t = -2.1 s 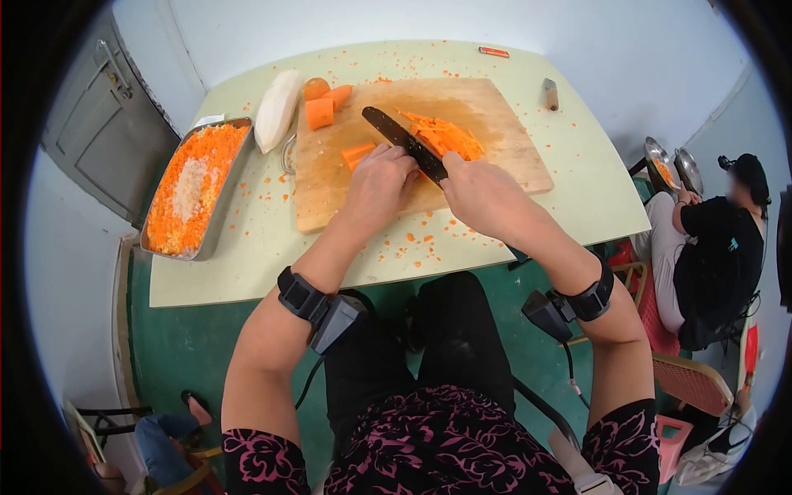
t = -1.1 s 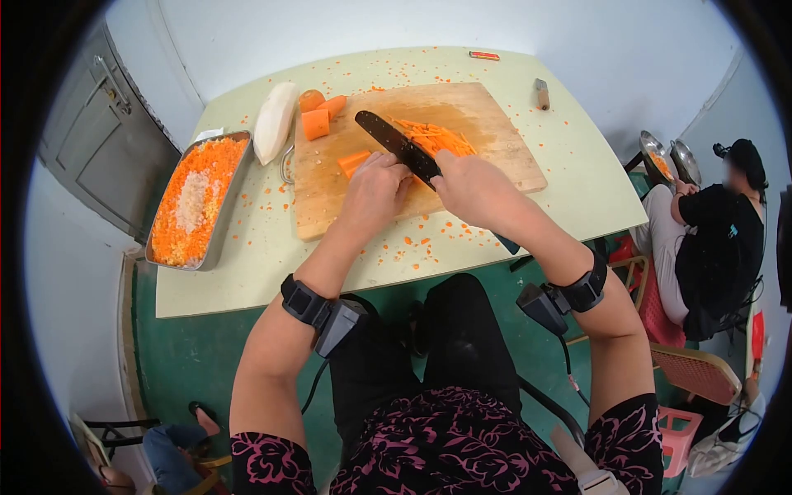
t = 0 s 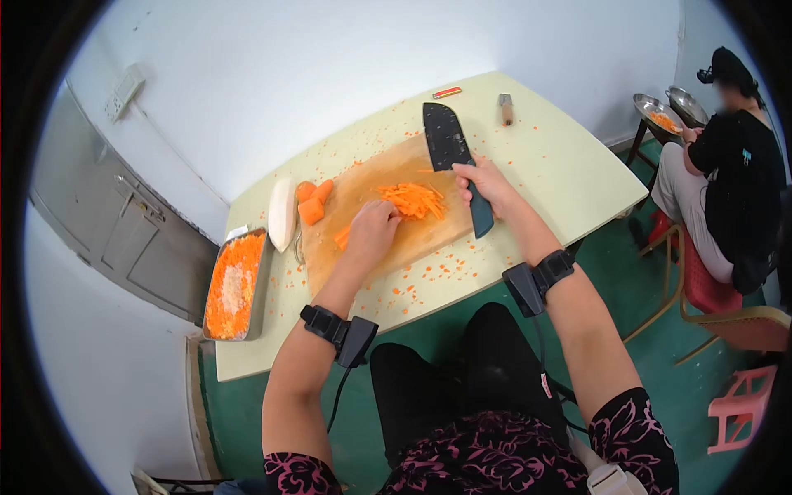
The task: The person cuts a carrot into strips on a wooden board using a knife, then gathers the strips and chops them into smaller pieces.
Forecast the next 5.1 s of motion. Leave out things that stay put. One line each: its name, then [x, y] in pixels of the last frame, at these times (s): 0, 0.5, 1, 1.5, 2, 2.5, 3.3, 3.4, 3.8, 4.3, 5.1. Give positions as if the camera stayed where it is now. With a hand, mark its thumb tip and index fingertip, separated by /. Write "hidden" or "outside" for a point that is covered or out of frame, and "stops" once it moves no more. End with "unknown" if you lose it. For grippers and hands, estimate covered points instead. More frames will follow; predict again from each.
black kitchen knife with teal handle: [459, 167] [454, 169] [465, 162] [466, 161] [464, 163] [462, 166] [458, 167] [458, 166] [458, 167] [455, 168] [434, 187]
bunch of thin carrot strips: [413, 199] [413, 199] [413, 199] [419, 203] [419, 203] [385, 202] [379, 211] [379, 211] [382, 212] [382, 204] [385, 205]
left hand: [397, 220]/[394, 217] [419, 174]/[417, 171] [407, 184]/[409, 174] [428, 223]/[434, 185] [435, 206]/[423, 192] [398, 198]/[379, 194] [365, 182]/[363, 192] [370, 178]/[370, 186] [393, 190]/[392, 192] [408, 199]/[403, 192] [405, 201]/[399, 195]
right hand: [453, 166]/[460, 168] [452, 172]/[458, 175] [461, 164]/[465, 164] [461, 165]/[467, 164] [459, 165]/[465, 163] [456, 166]/[461, 166] [455, 167]/[459, 167] [455, 167]/[460, 166] [455, 168]/[459, 166] [454, 177]/[455, 171] [455, 200]/[442, 173]

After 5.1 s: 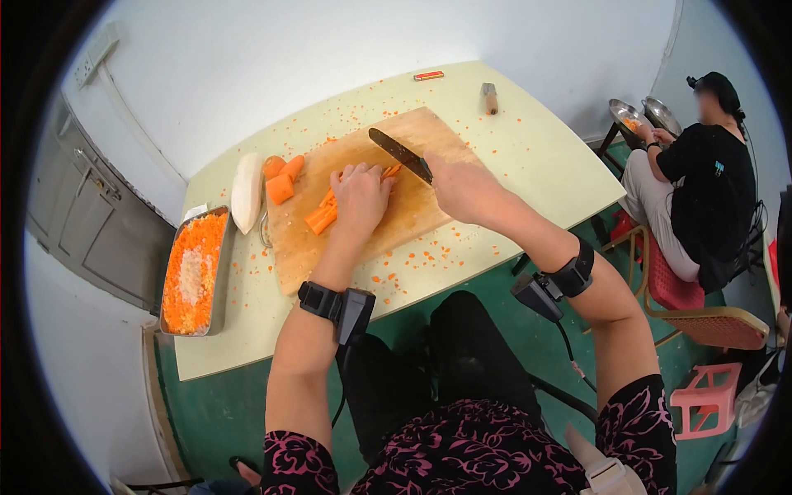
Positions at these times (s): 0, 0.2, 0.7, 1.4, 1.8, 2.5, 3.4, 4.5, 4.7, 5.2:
black kitchen knife with teal handle: [424, 170] [419, 178] [417, 179] [415, 179] [411, 178] [409, 175] [404, 173] [444, 163] [435, 174] [408, 175]
left hand: [388, 182]/[381, 176] [388, 189]/[378, 182] [380, 181]/[375, 182] [382, 181]/[378, 181] [379, 181]/[378, 180] [380, 181]/[379, 177] [380, 182]/[378, 180] [399, 180]/[394, 174] [400, 184]/[400, 177] [356, 185]/[356, 184]
right hand: [447, 185]/[433, 156] [441, 194]/[428, 164] [435, 195]/[430, 170] [434, 195]/[427, 172] [431, 194]/[421, 162] [425, 185]/[412, 155] [423, 189]/[410, 163] [463, 205]/[448, 163] [454, 221]/[433, 177] [421, 197]/[414, 170]

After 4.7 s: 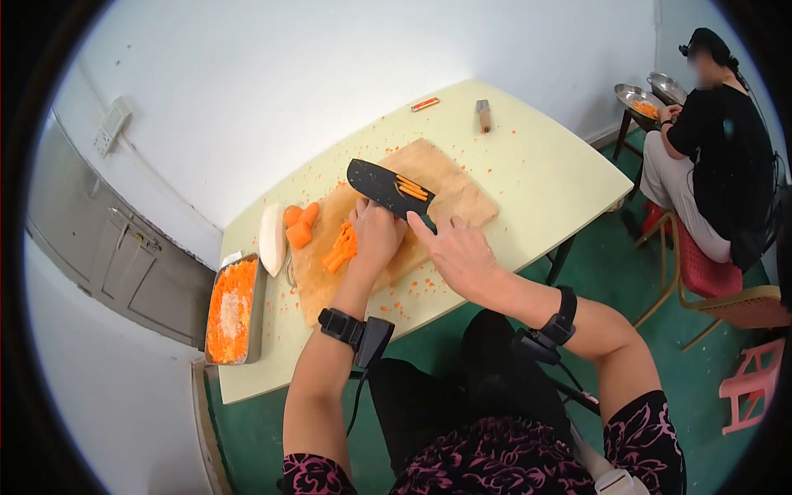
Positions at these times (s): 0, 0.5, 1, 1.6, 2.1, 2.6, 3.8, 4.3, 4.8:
black kitchen knife with teal handle: [418, 208] [392, 214] [372, 225] [427, 198] [431, 206] [428, 207] [396, 213] stops
left hand: [398, 219]/[397, 213] [360, 225]/[361, 224] [312, 205]/[347, 198] [342, 207]/[351, 200] [368, 207]/[374, 196] [381, 224]/[378, 218] stops
right hand: [445, 249]/[416, 212] [405, 233]/[400, 207] [391, 228]/[379, 219] [433, 205]/[432, 202] [433, 212]/[431, 205] [433, 215]/[428, 204] [410, 223]/[405, 198] stops

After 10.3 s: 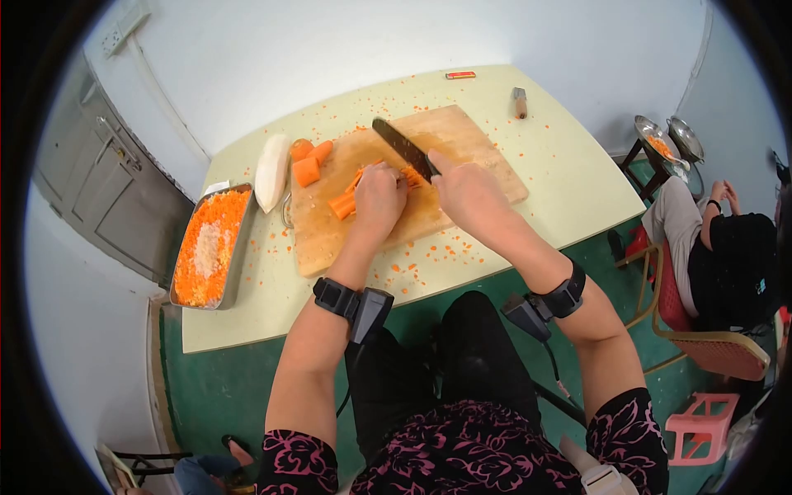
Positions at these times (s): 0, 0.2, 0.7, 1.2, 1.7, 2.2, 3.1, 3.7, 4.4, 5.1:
left hand: [400, 179]/[399, 178] [400, 180]/[399, 179] [399, 182]/[399, 180] [398, 180]/[398, 180] [395, 180]/[398, 177] [394, 180]/[396, 179] [396, 181]/[396, 180] [395, 180]/[396, 180] [394, 182]/[395, 181] [386, 168]/[384, 167]

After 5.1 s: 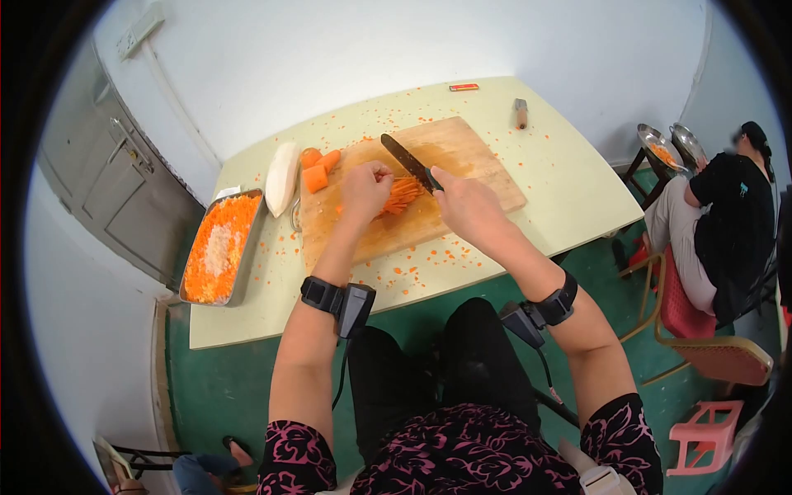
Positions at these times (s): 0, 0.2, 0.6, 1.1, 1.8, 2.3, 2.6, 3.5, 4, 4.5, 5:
black kitchen knife with teal handle: [427, 178] [429, 179] [428, 178] [413, 168] [416, 180] [413, 182] [411, 183] [412, 182] [408, 183] [413, 175] [418, 179]
left hand: [390, 176]/[388, 175] [388, 174]/[384, 169] [397, 187]/[394, 182] [396, 186]/[394, 187] stops

